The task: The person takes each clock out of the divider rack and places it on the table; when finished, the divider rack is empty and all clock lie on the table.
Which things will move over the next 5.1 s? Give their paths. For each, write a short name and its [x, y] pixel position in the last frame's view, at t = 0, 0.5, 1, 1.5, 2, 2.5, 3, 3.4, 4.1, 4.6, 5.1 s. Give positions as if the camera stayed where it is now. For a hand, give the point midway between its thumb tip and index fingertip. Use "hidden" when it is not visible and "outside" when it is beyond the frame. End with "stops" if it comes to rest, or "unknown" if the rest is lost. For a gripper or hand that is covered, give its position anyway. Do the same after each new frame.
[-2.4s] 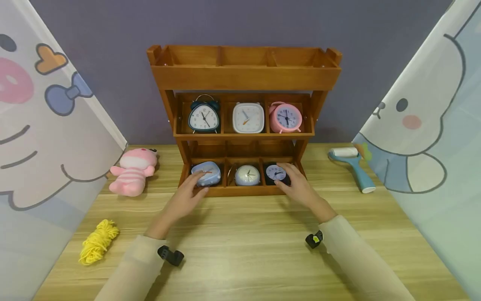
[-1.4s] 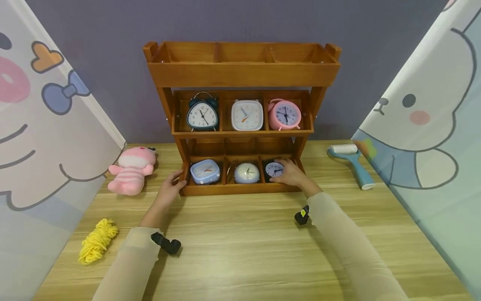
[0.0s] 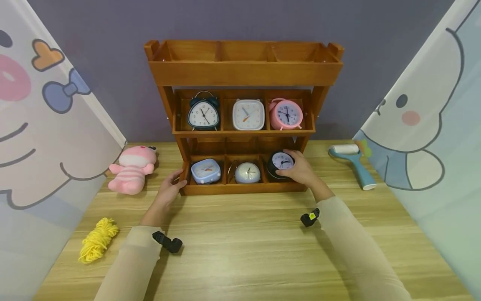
black round alarm clock: [281, 164] [301, 165] [320, 162] [316, 161] stops
right hand: [281, 162] [302, 161] [324, 158] [320, 157] [320, 158] [320, 158] [307, 161] [283, 165] [247, 170] [242, 173] [241, 173]

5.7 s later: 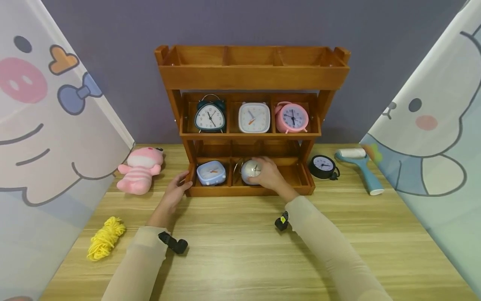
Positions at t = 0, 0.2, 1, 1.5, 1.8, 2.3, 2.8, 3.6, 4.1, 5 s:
gray round alarm clock: [252, 171] [253, 170] [278, 172] [300, 174] [317, 176] [340, 184] [337, 191] stops
right hand: [249, 170] [251, 167] [275, 170] [299, 171] [316, 172] [340, 180] [339, 187] [335, 185] [313, 171] [246, 163]

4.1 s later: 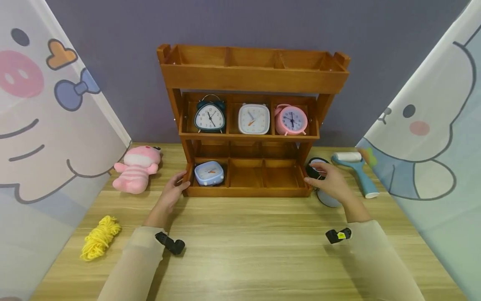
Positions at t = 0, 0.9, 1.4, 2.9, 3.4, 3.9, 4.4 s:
light blue square alarm clock: [209, 173] [209, 173] [209, 173] [206, 173] [209, 171] [214, 171] [250, 179]
right hand: [311, 173] [245, 164] [215, 172] [205, 176] [207, 172] [214, 171] [251, 180]

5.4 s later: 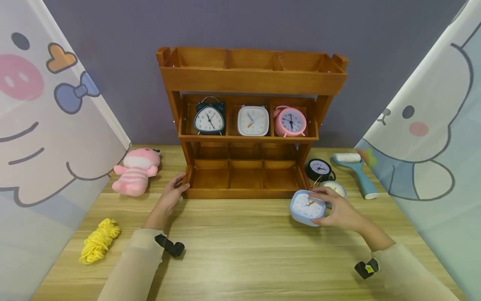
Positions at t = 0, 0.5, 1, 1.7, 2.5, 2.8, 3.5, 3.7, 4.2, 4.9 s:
light blue square alarm clock: [308, 208] [312, 210] [315, 211] [320, 208] stops
pink twin-bell alarm clock: [290, 122] [290, 122] [290, 122] [290, 122] [290, 123] [289, 122] [289, 122] [289, 121] [294, 118] [298, 132]
right hand: [313, 211] [317, 214] [317, 215] [312, 184] [295, 128] [290, 122] [290, 120] [290, 120] [296, 115] [298, 129]

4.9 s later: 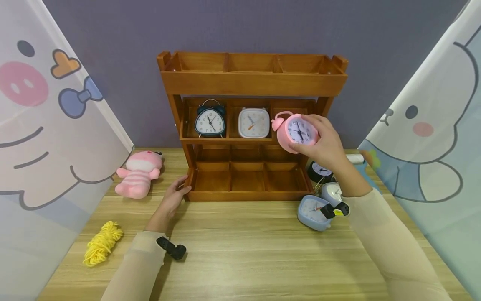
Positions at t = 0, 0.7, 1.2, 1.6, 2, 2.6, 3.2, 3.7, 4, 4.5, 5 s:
pink twin-bell alarm clock: [298, 134] [286, 190] [283, 210] [284, 217] stops
right hand: [298, 130] [285, 192] [279, 215] [280, 220] [280, 221] [273, 185] [253, 128] [244, 122] [244, 121] [245, 120] [246, 116]

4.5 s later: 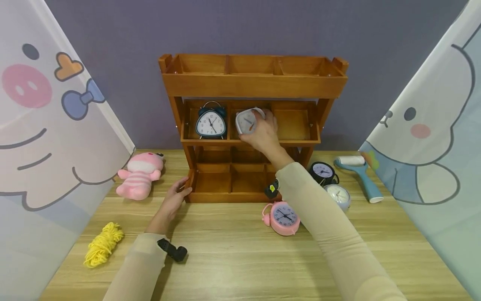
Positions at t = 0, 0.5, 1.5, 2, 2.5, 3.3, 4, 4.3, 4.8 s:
white square alarm clock: [250, 122] [250, 120] [248, 175] [244, 210] [244, 218] [244, 216] stops
right hand: [245, 121] [246, 118] [245, 178] [240, 215] [240, 225] [240, 221] [240, 218] [228, 188] [213, 139]

